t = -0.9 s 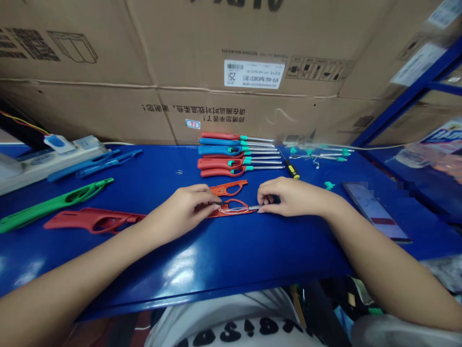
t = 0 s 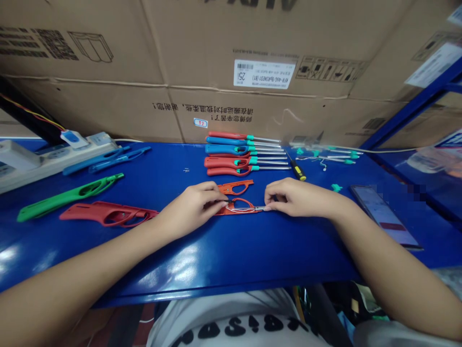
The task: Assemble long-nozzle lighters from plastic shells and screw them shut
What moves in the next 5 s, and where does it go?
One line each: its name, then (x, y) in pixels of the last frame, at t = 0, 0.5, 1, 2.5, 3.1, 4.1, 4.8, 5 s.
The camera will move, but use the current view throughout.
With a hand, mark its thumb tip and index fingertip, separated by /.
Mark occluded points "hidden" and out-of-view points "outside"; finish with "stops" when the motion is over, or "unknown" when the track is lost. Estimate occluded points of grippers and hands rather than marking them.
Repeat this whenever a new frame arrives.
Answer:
metal nozzle tube with teal tip and wires: (266, 207) (265, 205) (258, 205) (255, 208) (257, 206) (258, 206) (262, 207) (262, 206)
left hand: (225, 202)/(230, 203) (225, 201)/(230, 202) (224, 200)/(230, 199) (226, 204)/(227, 208) (220, 216)/(226, 200) (227, 209)/(231, 207) (228, 215)/(237, 214) (229, 216)/(236, 213)
right hand: (267, 207)/(270, 211) (266, 204)/(267, 206) (250, 208)/(250, 207) (251, 212)/(254, 211) (251, 212)/(255, 211) (249, 211)/(256, 210) (254, 213)/(253, 211) (255, 214)/(253, 211)

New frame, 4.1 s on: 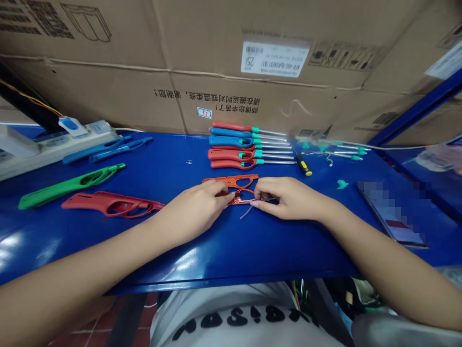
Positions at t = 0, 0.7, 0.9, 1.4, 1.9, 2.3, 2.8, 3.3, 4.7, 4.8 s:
metal nozzle tube with teal tip and wires: (263, 200) (267, 201) (267, 200) (271, 199) (276, 198) (275, 198) (276, 198) (276, 198) hidden hidden
left hand: (231, 203)/(234, 200) (231, 208)/(240, 207) (232, 209)/(240, 206) (229, 210)/(244, 207) (233, 211)/(243, 208) (233, 210)/(245, 208) (231, 209)/(246, 207) (230, 209)/(245, 208) stops
right hand: (254, 205)/(260, 203) (258, 207)/(257, 204) (259, 208)/(257, 205) (257, 208)/(251, 208) (256, 207)/(250, 207) (256, 207)/(249, 207) (255, 207)/(247, 206) (255, 207)/(249, 206) (256, 209)/(249, 210) (256, 209)/(249, 210)

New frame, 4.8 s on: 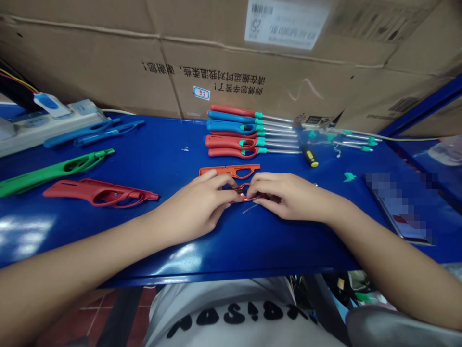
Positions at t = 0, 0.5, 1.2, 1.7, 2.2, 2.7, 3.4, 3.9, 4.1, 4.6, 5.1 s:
small teal plastic trigger: hidden hidden (332, 133) (332, 133) (327, 129) (280, 171) (259, 186) (242, 191) (240, 193) (239, 192) (246, 191)
left hand: (232, 202)/(244, 203) (229, 201)/(246, 200) (226, 200)/(245, 194) (229, 197)/(244, 194) (227, 200)/(243, 196) (230, 203)/(242, 195) (231, 199)/(243, 192) (225, 199)/(236, 195) (222, 202)/(234, 194) (225, 200)/(236, 191) (220, 199)/(247, 189)
right hand: (257, 202)/(249, 202) (260, 202)/(256, 202) (338, 145)/(334, 132) (326, 148)/(323, 137) (321, 134)/(322, 127) (281, 176)/(284, 172) (268, 189)/(268, 191) (251, 194)/(252, 200) (249, 197)/(250, 202) (256, 200)/(252, 200) (297, 145)/(290, 140)

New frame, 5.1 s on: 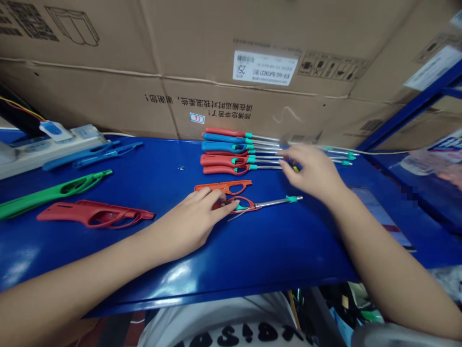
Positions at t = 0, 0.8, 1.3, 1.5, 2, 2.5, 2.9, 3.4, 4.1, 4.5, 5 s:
small piezo igniter with wire: hidden hidden hidden hidden hidden hidden hidden (306, 155) (245, 190) (235, 208) (229, 190)
metal nozzle tube with teal tip: (339, 161) (339, 161) (341, 161) (341, 160) (343, 160) (344, 166) (346, 169) (334, 170) stops
left hand: (214, 216)/(240, 204) (217, 214)/(239, 204) (217, 215)/(241, 203) (217, 215)/(239, 205) (217, 216)/(239, 206) (218, 216)/(239, 209) (219, 215)/(241, 209) (220, 215)/(239, 208) (237, 218)/(244, 186) (235, 216)/(243, 212) (232, 199)/(233, 200)
right hand: (283, 162)/(277, 158) (306, 157)/(302, 149) (306, 153)/(300, 156) (306, 152)/(307, 152) (303, 157)/(305, 157) (297, 160)/(301, 154) (298, 160)/(302, 153) (308, 158)/(307, 157) (244, 194)/(246, 192) (244, 205)/(235, 205) (243, 202)/(238, 199)

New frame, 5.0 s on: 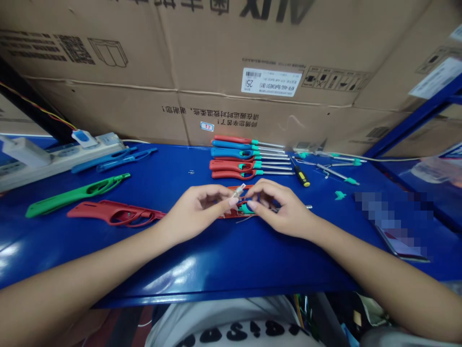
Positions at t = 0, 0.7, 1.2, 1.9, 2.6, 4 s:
small piezo igniter with wire: (238, 193) (235, 200) (237, 201) (236, 203) stops
left hand: (240, 202)/(241, 202) (240, 208)/(232, 205) (242, 209)/(234, 207) stops

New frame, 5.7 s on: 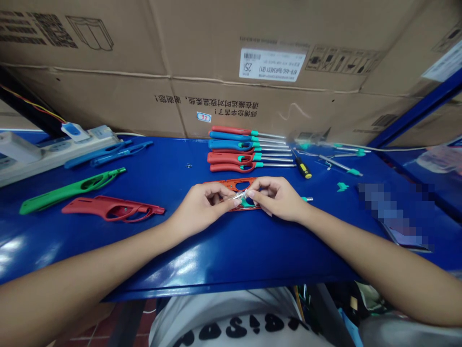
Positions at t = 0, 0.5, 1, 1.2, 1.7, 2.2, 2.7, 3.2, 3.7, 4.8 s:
small piezo igniter with wire: (239, 196) (232, 197) (232, 197) (236, 197) (228, 204) stops
left hand: (241, 202)/(236, 203) (241, 203)/(233, 199) (241, 203)/(233, 201) (241, 203)/(235, 202) (230, 208)/(230, 205) stops
right hand: (244, 194)/(250, 198) (243, 192)/(249, 197) (244, 194)/(249, 198) (244, 194)/(249, 198) (251, 181)/(249, 187) (250, 186)/(244, 190) (250, 207)/(235, 207) (252, 213)/(235, 211) stops

